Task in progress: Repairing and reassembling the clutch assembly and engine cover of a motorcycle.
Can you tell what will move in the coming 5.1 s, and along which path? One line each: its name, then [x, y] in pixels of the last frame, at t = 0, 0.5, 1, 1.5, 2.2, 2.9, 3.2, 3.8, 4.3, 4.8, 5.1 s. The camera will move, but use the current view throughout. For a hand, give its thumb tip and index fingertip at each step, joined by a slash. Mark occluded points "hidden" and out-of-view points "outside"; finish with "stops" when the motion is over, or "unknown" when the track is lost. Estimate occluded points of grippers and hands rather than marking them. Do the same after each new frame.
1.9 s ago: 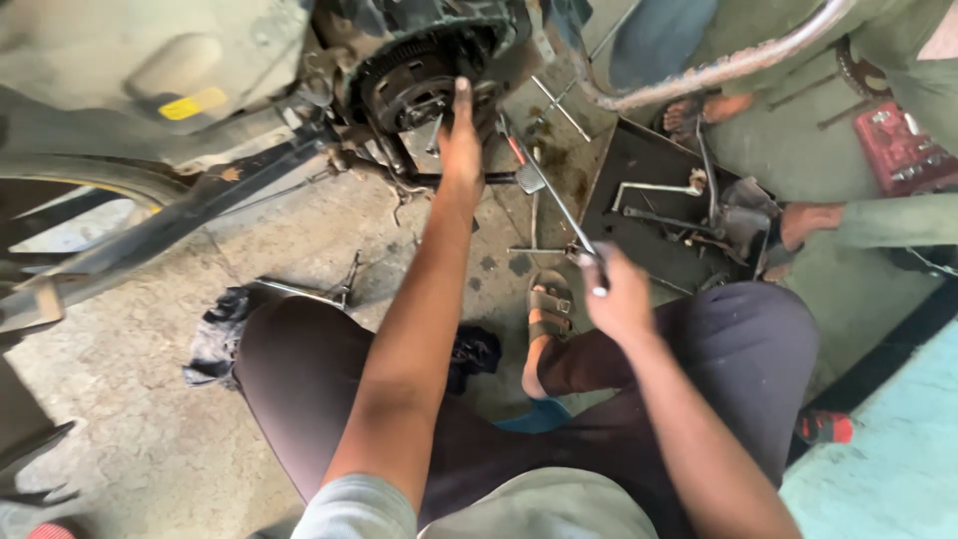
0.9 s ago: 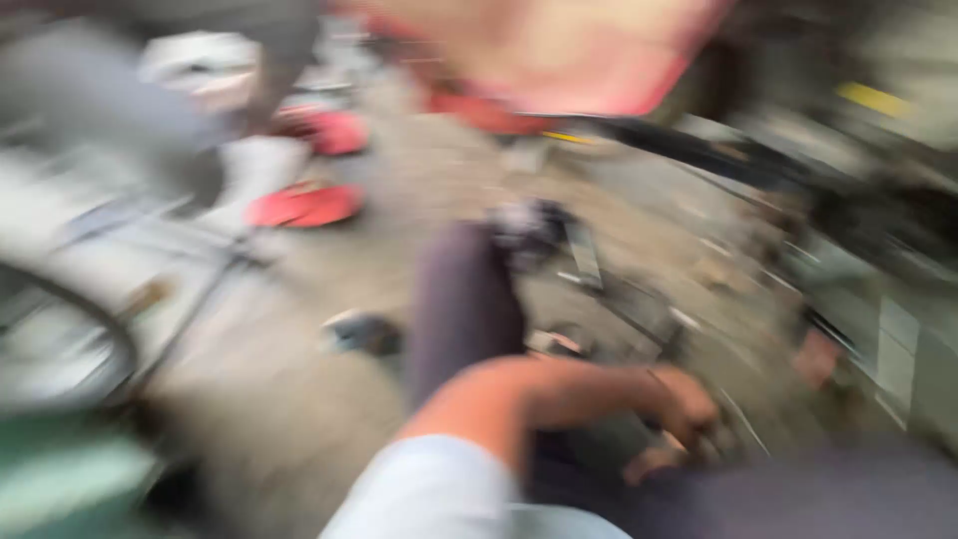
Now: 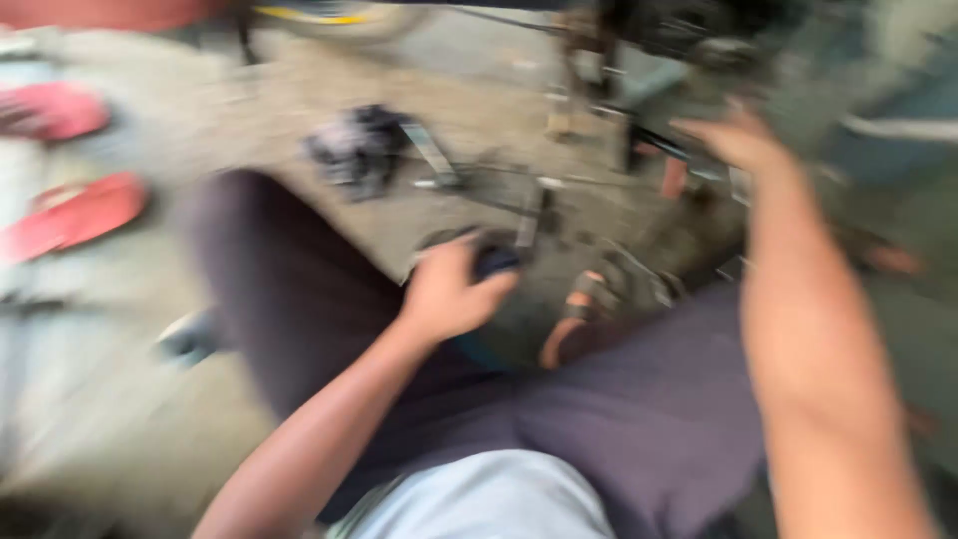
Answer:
dark navy rag: [488, 259] [587, 272] [771, 336] [787, 127] [672, 163] [635, 95] [631, 135] [667, 150] [560, 389] [478, 342] [478, 342]
small cylindrical metal clutch part: hidden hidden hidden hidden hidden hidden hidden [784, 360] [943, 341] [667, 351] [636, 356]
left hand: [511, 276]/[508, 246] [582, 286]/[587, 284] [761, 385]/[781, 324] [655, 364]/[664, 310] [681, 140]/[711, 115] [669, 114]/[680, 62] [634, 140]/[666, 91] [659, 163]/[696, 111] [585, 385]/[631, 334] [614, 283]/[686, 262] [561, 275]/[682, 251]

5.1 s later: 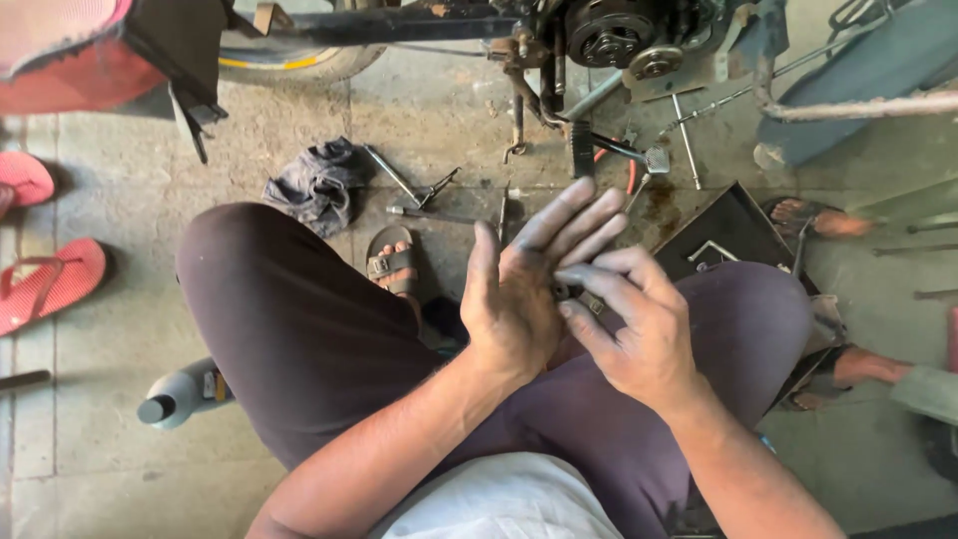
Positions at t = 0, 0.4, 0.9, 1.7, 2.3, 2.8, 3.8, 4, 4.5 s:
small cylindrical metal clutch part: [567, 292] [549, 270] [543, 238] [538, 236] [534, 253] [531, 257] [542, 252] [545, 255] [557, 251]
left hand: [477, 225]/[587, 186] [395, 200]/[537, 131] [410, 188]/[549, 113] [405, 187]/[539, 112] [402, 195]/[510, 115] [402, 207]/[482, 118] [443, 307]/[451, 128] [450, 324]/[461, 137] [469, 389]/[501, 138]
right hand: [567, 303]/[573, 269] [541, 274]/[556, 248] [550, 243]/[544, 222] [537, 239]/[544, 212] [539, 264]/[541, 229] [539, 270]/[537, 238] [541, 255]/[552, 233] [543, 257]/[555, 236] [544, 260]/[552, 248]

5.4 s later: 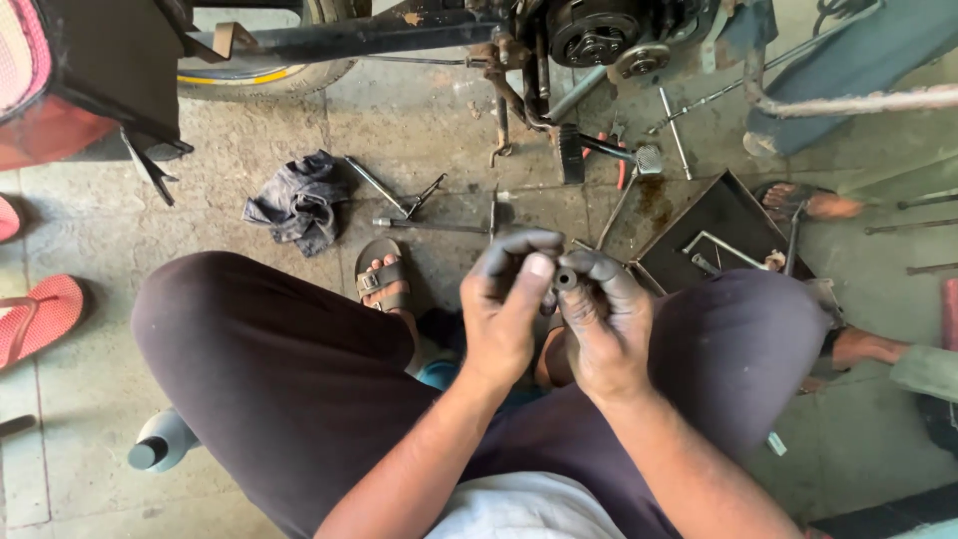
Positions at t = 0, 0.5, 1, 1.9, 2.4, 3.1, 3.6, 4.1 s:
small cylindrical metal clutch part: [566, 279] [575, 244] [628, 59] [618, 46] [612, 42] [618, 41] [608, 45] hidden
left hand: [526, 260]/[543, 234] [562, 234]/[565, 221] [505, 77]/[494, 61] [524, 162]/[507, 124] [522, 163]/[506, 127] [522, 165]/[509, 128] [526, 170]/[519, 129] [517, 231]/[514, 208]
right hand: [567, 289]/[563, 266] [584, 257]/[581, 235] [623, 67]/[629, 58] [612, 51]/[619, 43] [614, 45]/[621, 40] [617, 43]/[628, 51] [607, 55]/[608, 57] [676, 37]/[684, 43]

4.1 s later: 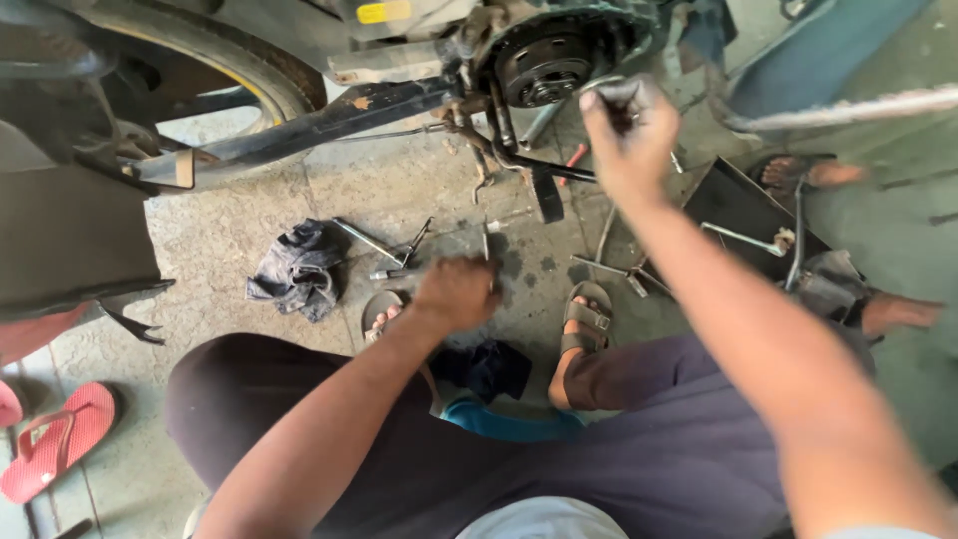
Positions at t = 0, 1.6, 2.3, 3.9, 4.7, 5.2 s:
dark navy rag: [482, 368] [617, 82] [486, 423] hidden hidden [415, 291]
left hand: [496, 303]/[490, 278] [586, 336]/[569, 309] [567, 448]/[572, 397] [484, 368]/[479, 338] [489, 351]/[492, 326] [559, 327]/[537, 303]
right hand: [595, 105]/[605, 109] [648, 53]/[666, 55] [825, 512]/[800, 495] [641, 340]/[654, 330] [854, 434]/[847, 417] outside/[955, 431]

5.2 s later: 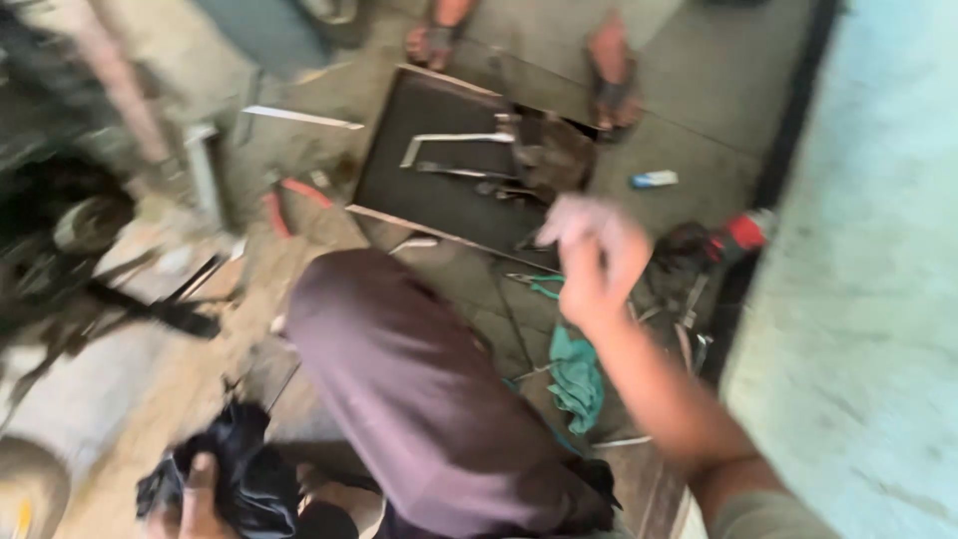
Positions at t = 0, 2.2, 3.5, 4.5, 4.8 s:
dark navy rag: [249, 472] outside outside outside outside
metal engine clutch cover: hidden [506, 153] outside outside outside
left hand: [194, 531]/[194, 501] outside outside outside outside
right hand: [573, 216]/[566, 228] [647, 276]/[620, 254] outside outside outside

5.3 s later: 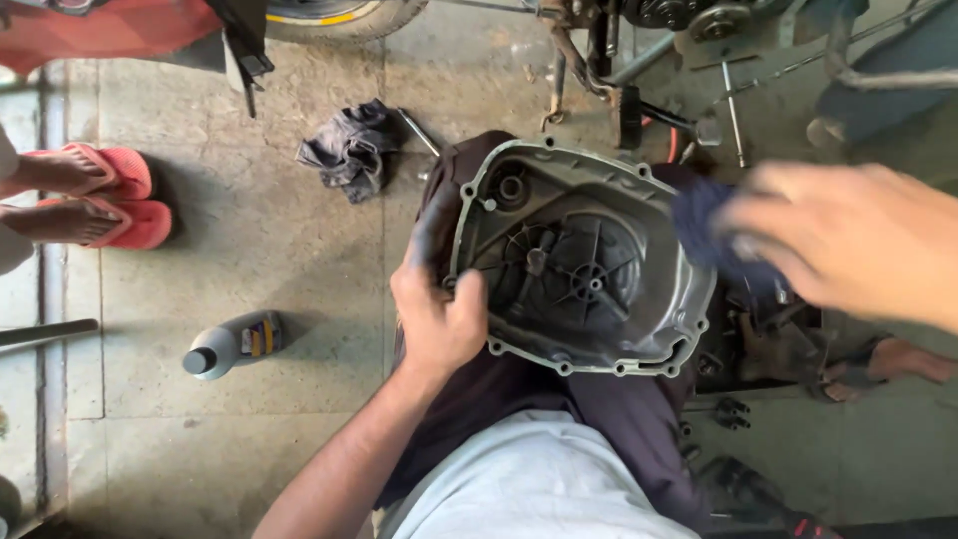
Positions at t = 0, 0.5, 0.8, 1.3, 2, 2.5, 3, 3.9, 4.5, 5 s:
dark navy rag: [721, 237] [536, 285] [734, 316] [878, 282] [707, 351] [657, 372] [657, 372] [657, 372] hidden hidden
metal engine clutch cover: [581, 258] [643, 259] [613, 249] [603, 257] [637, 264] hidden hidden [608, 305] [632, 283] [643, 293]
left hand: [465, 271]/[448, 192] [449, 294]/[512, 194] [521, 255]/[488, 169] [500, 266]/[480, 169] [548, 224]/[539, 144] unknown
right hand: [747, 259]/[719, 227] [571, 357]/[527, 328] [756, 393]/[698, 356] [885, 330]/[868, 302] outside outside outside outside unknown

